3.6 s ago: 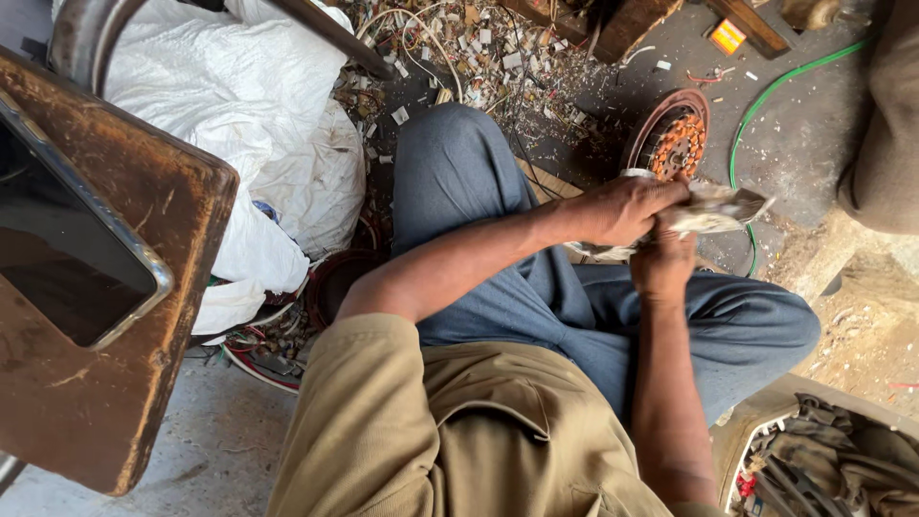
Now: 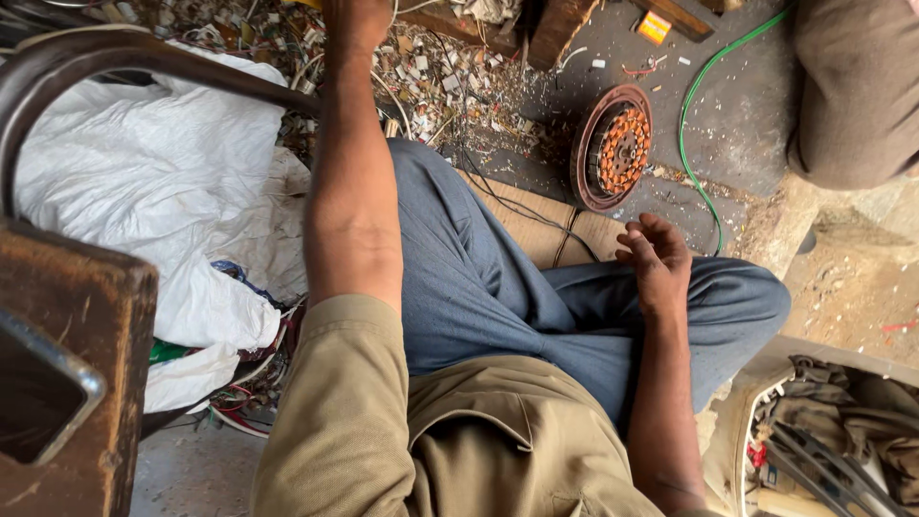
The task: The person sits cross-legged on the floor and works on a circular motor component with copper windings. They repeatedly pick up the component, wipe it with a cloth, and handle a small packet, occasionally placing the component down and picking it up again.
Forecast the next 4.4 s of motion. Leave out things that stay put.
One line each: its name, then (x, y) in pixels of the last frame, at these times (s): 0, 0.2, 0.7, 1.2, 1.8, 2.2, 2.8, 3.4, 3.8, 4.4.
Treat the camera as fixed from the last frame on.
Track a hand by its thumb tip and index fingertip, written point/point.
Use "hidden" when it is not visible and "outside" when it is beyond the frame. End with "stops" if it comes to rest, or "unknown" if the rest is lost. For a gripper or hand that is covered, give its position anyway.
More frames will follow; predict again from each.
small metal ball bearing: hidden hidden hidden hidden (599, 229) (614, 224) (604, 233) hidden hidden (577, 155)
right hand: (636, 234)/(642, 219) (629, 234)/(636, 219) (628, 234)/(635, 220) (626, 226)/(627, 208) (598, 227)/(603, 200) (613, 226)/(622, 199) (607, 229)/(612, 204) (614, 217)/(609, 195) (609, 213)/(606, 199) (648, 217)/(640, 206)

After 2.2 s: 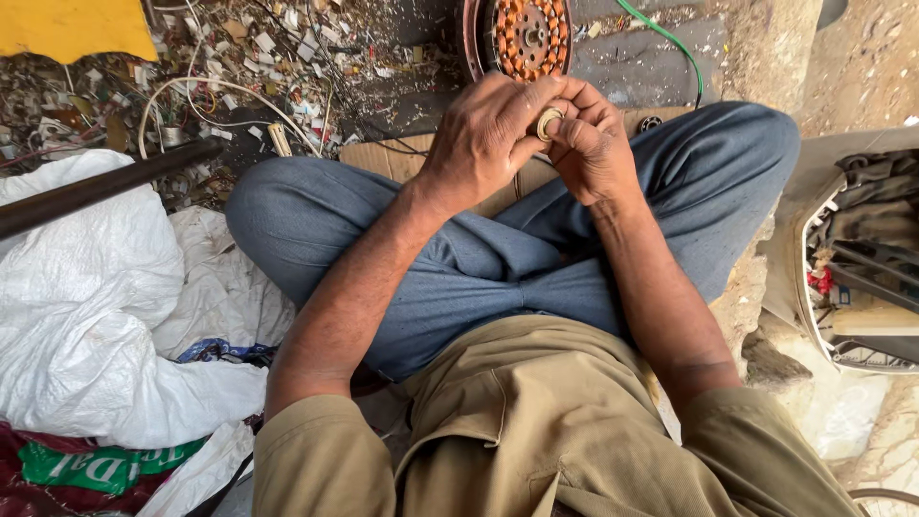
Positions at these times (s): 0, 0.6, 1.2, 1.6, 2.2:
small metal ball bearing: (549, 125) (544, 138) hidden hidden (471, 64)
left hand: (545, 140)/(561, 79) (553, 155)/(566, 102) (548, 139)/(566, 94) (550, 132)/(562, 94) (451, 41)/(480, 20)
right hand: (552, 125)/(550, 86) (547, 131)/(542, 97) (558, 106)/(542, 82) (550, 102)/(541, 87) (596, 87)/(584, 76)

